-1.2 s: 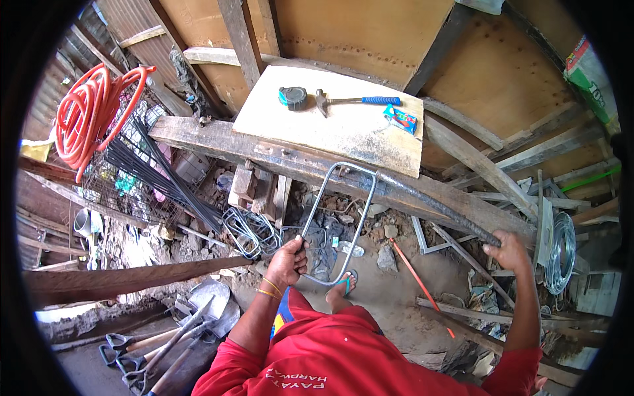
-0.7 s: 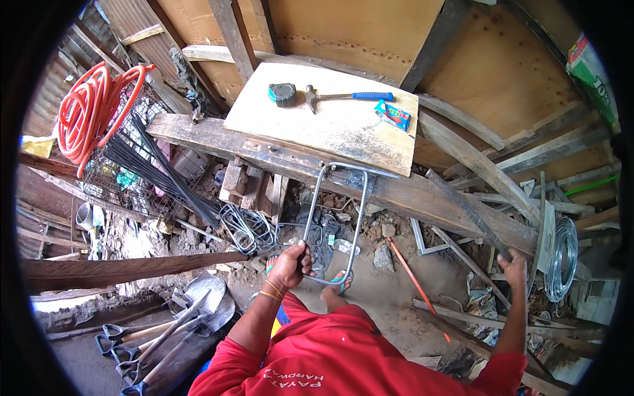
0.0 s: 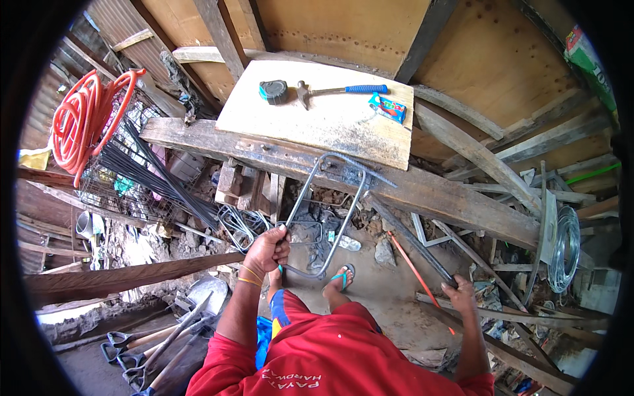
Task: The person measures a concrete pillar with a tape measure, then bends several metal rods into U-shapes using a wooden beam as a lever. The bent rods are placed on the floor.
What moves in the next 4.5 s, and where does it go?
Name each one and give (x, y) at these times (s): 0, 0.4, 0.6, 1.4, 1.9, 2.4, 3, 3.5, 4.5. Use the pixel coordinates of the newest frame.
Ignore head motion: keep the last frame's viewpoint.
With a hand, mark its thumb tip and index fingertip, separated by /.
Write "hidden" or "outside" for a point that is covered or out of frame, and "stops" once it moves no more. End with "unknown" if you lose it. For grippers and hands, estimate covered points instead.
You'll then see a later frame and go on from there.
long metal bending pipe: (414, 241) (386, 227) (378, 216) (400, 238) (407, 226) (404, 233) (424, 243) (379, 219) (442, 224)
left hand: (284, 228)/(287, 240) (290, 232)/(294, 244) (291, 232)/(294, 244) (296, 235)/(298, 247) (290, 235)/(294, 247) (289, 234)/(292, 248) (289, 232)/(294, 246) (294, 232)/(295, 246) (286, 231)/(285, 245)
right hand: (443, 286)/(448, 285) (430, 285)/(435, 289) (451, 280)/(457, 280) (437, 294)/(440, 301) (421, 290)/(416, 303) (408, 291)/(403, 306) (440, 295)/(443, 303) (432, 256)/(447, 261) (478, 261)/(487, 262)

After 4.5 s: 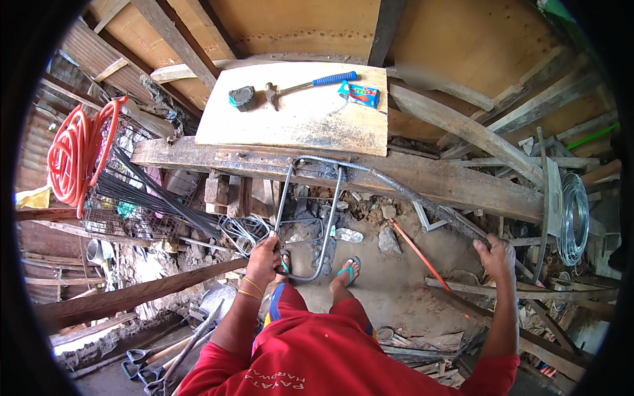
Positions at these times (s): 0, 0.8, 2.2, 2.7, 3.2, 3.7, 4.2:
long metal bending pipe: (434, 207) (417, 189) (367, 252) (366, 244) (366, 239) (333, 236) (345, 302)
left hand: (273, 233)/(273, 248) (272, 237)/(275, 249) (283, 224)/(285, 241) (281, 263)/(293, 274) (375, 310)/(373, 319) (314, 300)/(308, 305) (280, 249)/(291, 250)
right hand: (477, 243)/(488, 242) (465, 204)/(479, 209) (361, 317)/(374, 320) (357, 326)/(361, 327) (352, 334)/(358, 335) (285, 309)/(289, 309) (324, 359)/(332, 359)

